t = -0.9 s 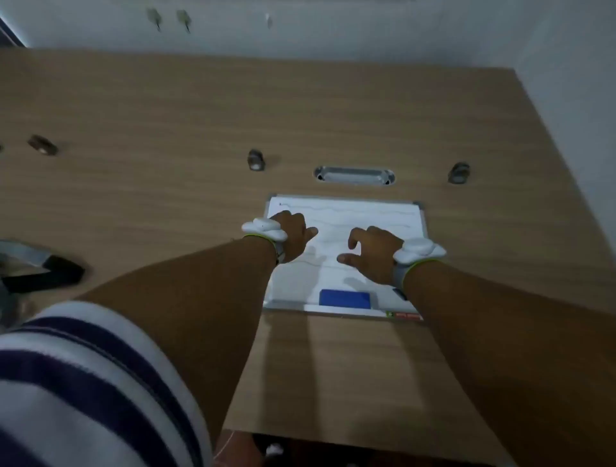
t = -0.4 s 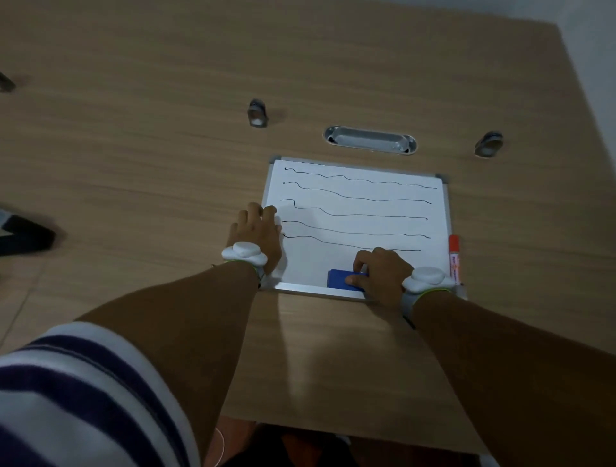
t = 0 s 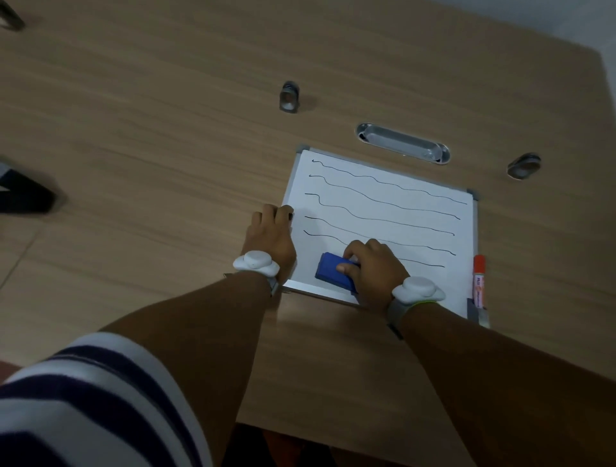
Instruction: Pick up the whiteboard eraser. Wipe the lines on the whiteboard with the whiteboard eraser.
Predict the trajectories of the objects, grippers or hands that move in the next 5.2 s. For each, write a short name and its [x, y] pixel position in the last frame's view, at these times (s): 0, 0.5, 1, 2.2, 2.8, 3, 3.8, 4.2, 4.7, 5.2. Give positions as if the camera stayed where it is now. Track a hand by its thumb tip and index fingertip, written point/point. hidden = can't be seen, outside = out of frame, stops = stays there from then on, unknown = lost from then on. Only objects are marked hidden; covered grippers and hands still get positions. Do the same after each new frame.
blue whiteboard eraser: [338, 272] [320, 250] [315, 216] [314, 176] [333, 203] [347, 238] [372, 211] [374, 196] [396, 183] [403, 239]
left hand: [283, 229]/[288, 215] [285, 236]/[285, 199] [282, 233]/[285, 202] [282, 230]/[284, 201] [286, 228]/[288, 201] [282, 232]/[288, 204] [322, 229]/[324, 189] [326, 227]/[325, 187] [332, 213]/[324, 192] [351, 230]/[341, 185]
right hand: [339, 264]/[347, 262] [317, 261]/[326, 242] [314, 227]/[320, 211] [318, 187]/[321, 173] [337, 217]/[337, 197] [350, 249]/[349, 226] [375, 223]/[369, 206] [377, 209]/[375, 192] [397, 194]/[399, 182] [404, 252]/[402, 225]

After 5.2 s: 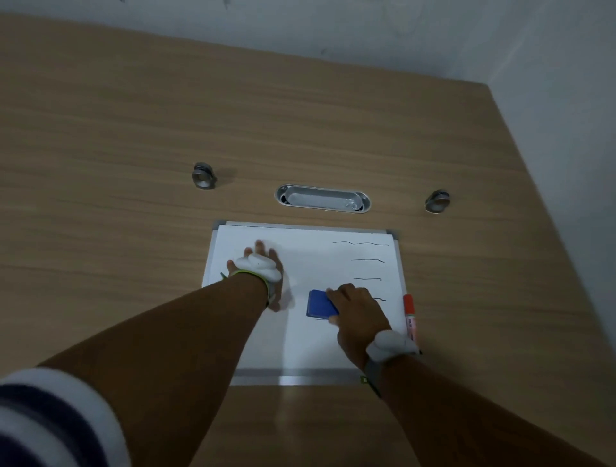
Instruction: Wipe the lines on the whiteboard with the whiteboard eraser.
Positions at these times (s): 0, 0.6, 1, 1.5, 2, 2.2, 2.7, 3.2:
blue whiteboard eraser: [325, 305] [347, 244] [349, 307] [364, 263] [369, 265] [364, 296] [330, 296] [329, 285]
left hand: [280, 301]/[266, 253] [298, 322]/[295, 259] [298, 320]/[294, 261] [297, 321]/[294, 259] [300, 319]/[297, 259] [297, 320]/[296, 260] stops
right hand: [334, 314]/[327, 287] [353, 252]/[350, 235] [360, 321]/[350, 294] [371, 273]/[367, 252] [377, 274]/[374, 256] [370, 308]/[368, 284] [335, 304]/[332, 286] [335, 293]/[333, 275]

